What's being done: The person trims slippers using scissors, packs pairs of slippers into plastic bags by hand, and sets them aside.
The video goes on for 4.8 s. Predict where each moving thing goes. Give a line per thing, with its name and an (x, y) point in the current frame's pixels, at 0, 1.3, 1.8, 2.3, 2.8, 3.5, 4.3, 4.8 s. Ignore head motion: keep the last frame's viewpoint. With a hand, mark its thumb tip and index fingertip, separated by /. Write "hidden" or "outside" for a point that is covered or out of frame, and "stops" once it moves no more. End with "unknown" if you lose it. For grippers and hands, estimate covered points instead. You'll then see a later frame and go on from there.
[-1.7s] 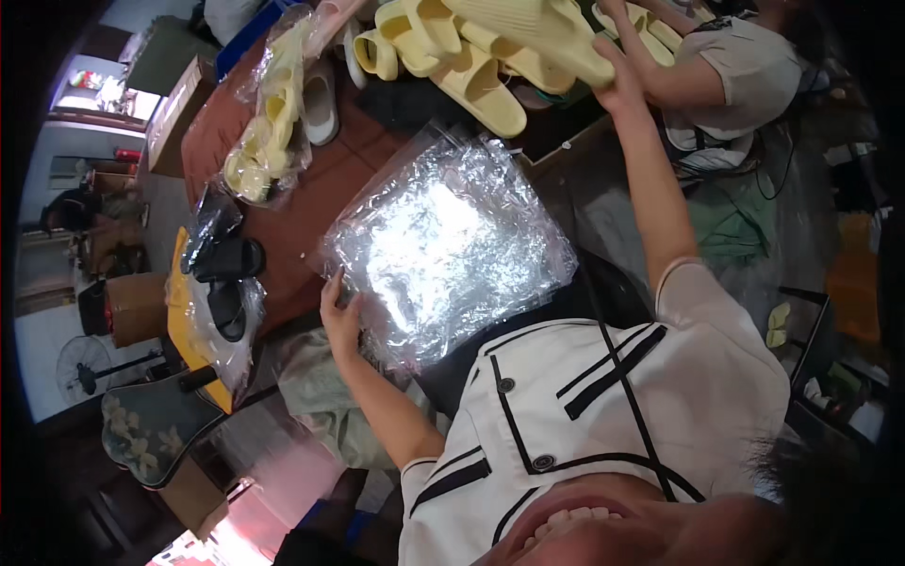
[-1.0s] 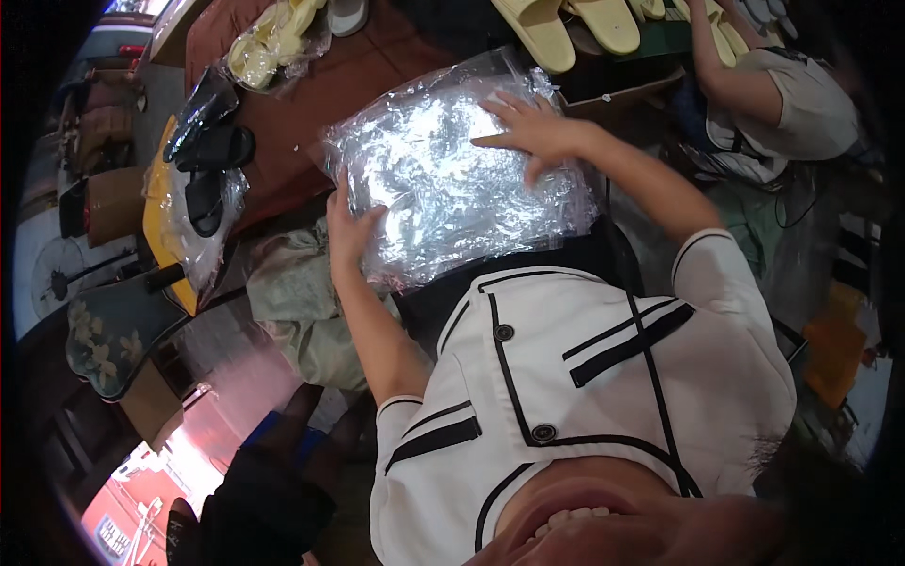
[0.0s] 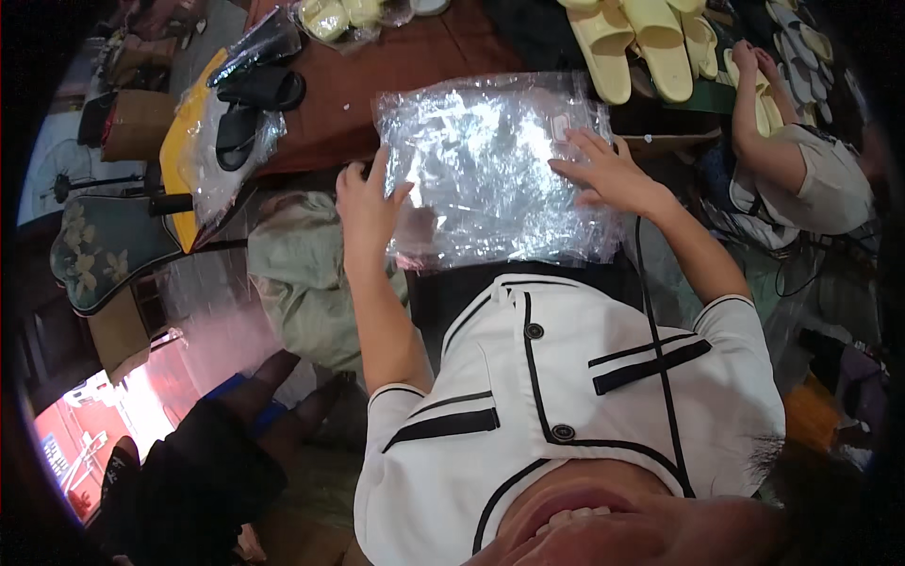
yellow slipper with small sticker: (389, 7) outside outside outside outside (502, 121) (504, 116) (496, 100)
yellow slipper: hidden outside outside (425, 1) (466, 31) (508, 180) (510, 174) (520, 174)
clear plastic bag with white label: hidden outside outside outside (468, 6) (516, 148) (504, 149) (502, 154)
left hand: (409, 184)/(387, 149) (453, 141)/(431, 116) (451, 137)/(429, 113) (452, 137)/(431, 113) (453, 136)/(431, 111) (441, 146)/(423, 125) (421, 156)/(404, 137) (412, 164)/(418, 169)
right hand: (583, 202)/(557, 163) outside (520, 12)/(518, 8) outside outside (601, 111)/(573, 106) (570, 170)/(557, 146) (587, 161)/(575, 143)

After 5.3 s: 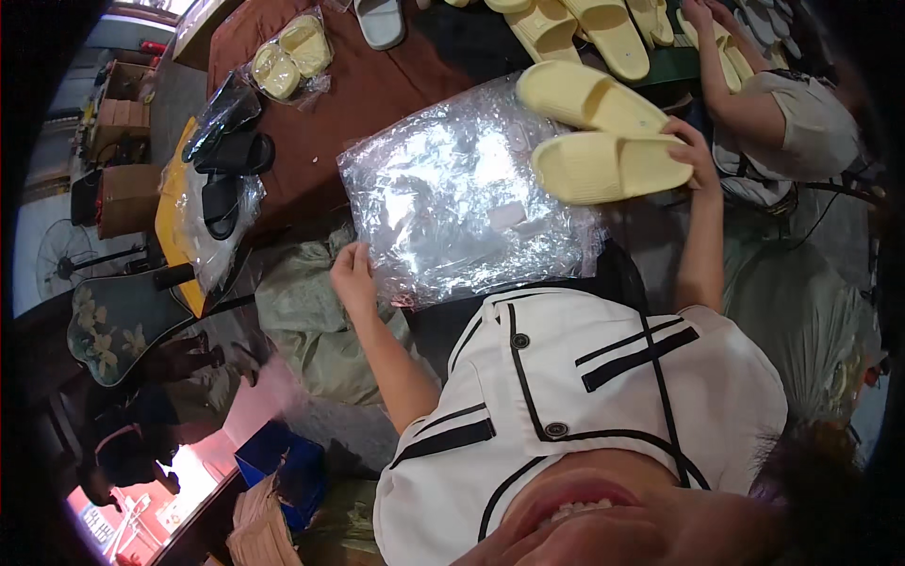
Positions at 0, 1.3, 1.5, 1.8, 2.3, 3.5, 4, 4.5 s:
yellow slipper with small sticker: (590, 100) (483, 139) stops
yellow slipper: (611, 166) (505, 197) (500, 209) (502, 209) (502, 209) (514, 207) (515, 204) (508, 210)
teal scissors: hidden hidden hidden hidden hidden (609, 77) (645, 151) (606, 172)
left hand: (362, 243)/(368, 248) (362, 245)/(342, 220) (410, 232)/(399, 192) (450, 271)/(442, 217) (461, 278)/(462, 264) (490, 176)/(496, 156) (503, 166)/(486, 154) (505, 169)/(497, 165)
right hand: (673, 151)/(664, 135) (561, 170)/(558, 157) (561, 180)/(557, 174) (581, 160)/(579, 152) (555, 148)/(554, 140) (610, 92)/(618, 80) (627, 158)/(627, 151) (636, 197)/(584, 180)

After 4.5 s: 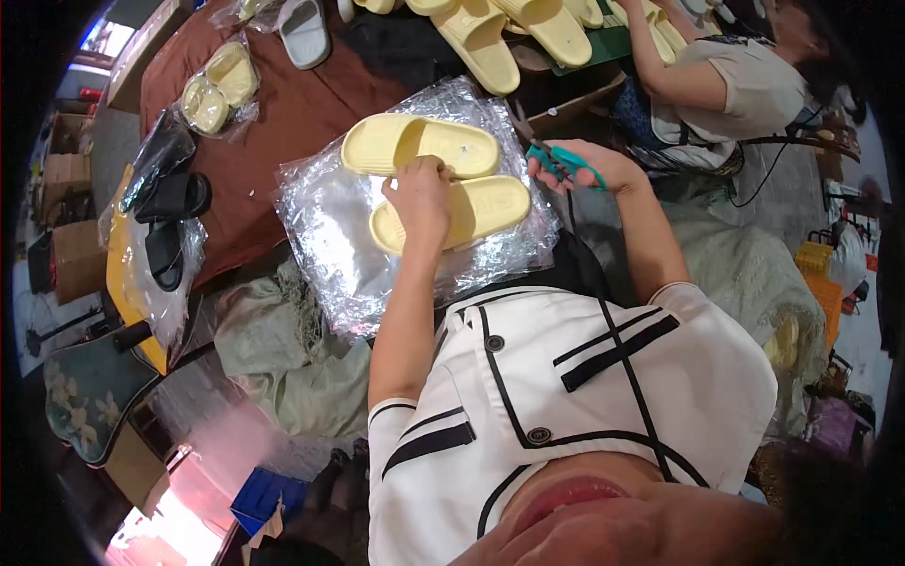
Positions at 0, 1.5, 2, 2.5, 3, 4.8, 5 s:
teal scissors: (554, 160) (557, 125) (527, 63) (539, 66) stops
left hand: (447, 172)/(438, 169) (427, 195)/(426, 192) (382, 233)/(393, 236) (416, 205)/(423, 203) (445, 199)/(449, 198) (427, 178)/(414, 165) (426, 178)/(414, 164)
right hand: (588, 181)/(530, 172) (544, 141)/(561, 132) (528, 69)/(542, 63) (550, 77)/(554, 63) (499, 212)/(493, 213) (463, 147)/(469, 143) (463, 147)/(468, 142)

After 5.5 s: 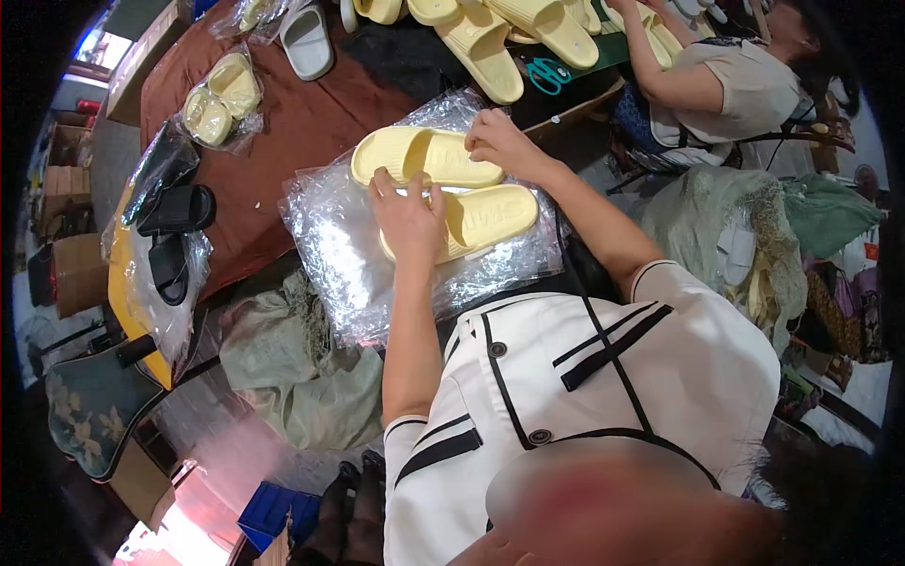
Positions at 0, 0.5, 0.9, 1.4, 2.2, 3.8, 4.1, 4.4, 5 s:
yellow slipper with small sticker: (426, 156) (428, 158) (429, 157) (430, 156) (431, 156) (429, 163) (435, 100) (513, 131) (491, 187)
yellow slipper: (461, 222) (461, 222) (461, 222) (461, 222) (461, 222) (463, 222) (463, 224) (465, 219) (443, 224)
left hand: (432, 189)/(419, 173) (435, 189)/(418, 176) (433, 189)/(419, 176) (434, 189)/(419, 174) (435, 188)/(418, 176) (433, 236)/(403, 202) (429, 239)/(402, 212) (408, 234)/(395, 214) (392, 232)/(381, 217)
right hand: (472, 158)/(473, 150) (470, 161)/(473, 153) (471, 159)/(474, 152) (472, 160)/(474, 153) (483, 151)/(484, 147) (411, 167)/(360, 168) (419, 105)/(379, 61) (532, 111)/(547, 55) (511, 127)/(506, 121)

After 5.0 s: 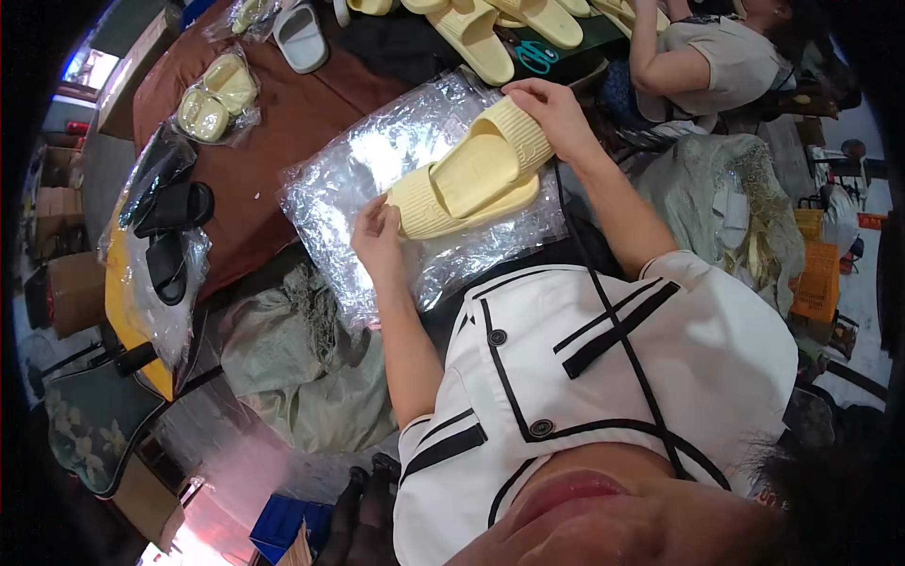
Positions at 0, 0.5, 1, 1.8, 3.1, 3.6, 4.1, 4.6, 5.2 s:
yellow slipper with small sticker: (493, 156) (492, 131) (498, 118) (470, 130) hidden hidden hidden hidden hidden
yellow slipper: (447, 200) (429, 183) (395, 179) (394, 174) hidden hidden hidden hidden hidden
pair of pink slippers: outside outside outside outside outside outside outside outside (265, 15)
clear plastic bag: outside outside outside outside outside outside outside outside (231, 16)
left hand: (396, 210)/(384, 197) (380, 212)/(361, 194) (331, 207)/(339, 189) (324, 226)/(336, 185) (372, 198)/(338, 185) (362, 212)/(330, 199) (378, 189)/(344, 174) (380, 190)/(348, 176) (362, 182)/(328, 163)
right hand: (509, 98)/(503, 95) (505, 73)/(495, 75) (515, 72)/(501, 67) (506, 85)/(489, 81) (491, 178)/(420, 158) (500, 176)/(432, 155) (401, 119)/(347, 101) outside unknown

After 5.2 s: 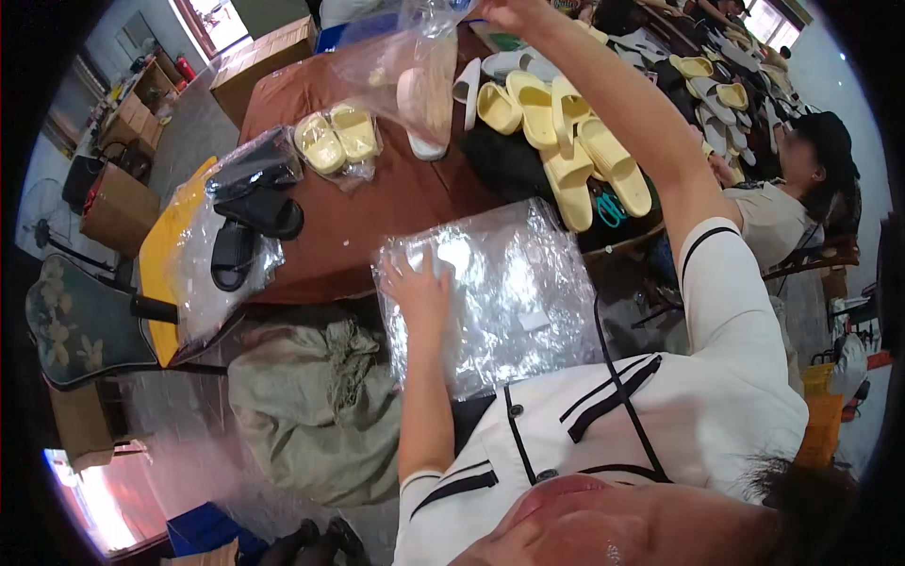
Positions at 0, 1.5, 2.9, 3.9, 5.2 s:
pair of pink slippers: (428, 88) (491, 302) (578, 270) (616, 83) (644, 128)
clear plastic bag: (403, 71) (481, 293) (516, 280) (488, 288) (487, 297)
left hand: (447, 271)/(425, 242) (412, 288)/(399, 273) (404, 287)/(392, 268) (389, 276)/(372, 254) (437, 324)/(422, 296)
right hand: outside (561, 250)/(552, 239) (624, 269)/(610, 248) (610, 96)/(615, 89) (537, 317)/(496, 278)

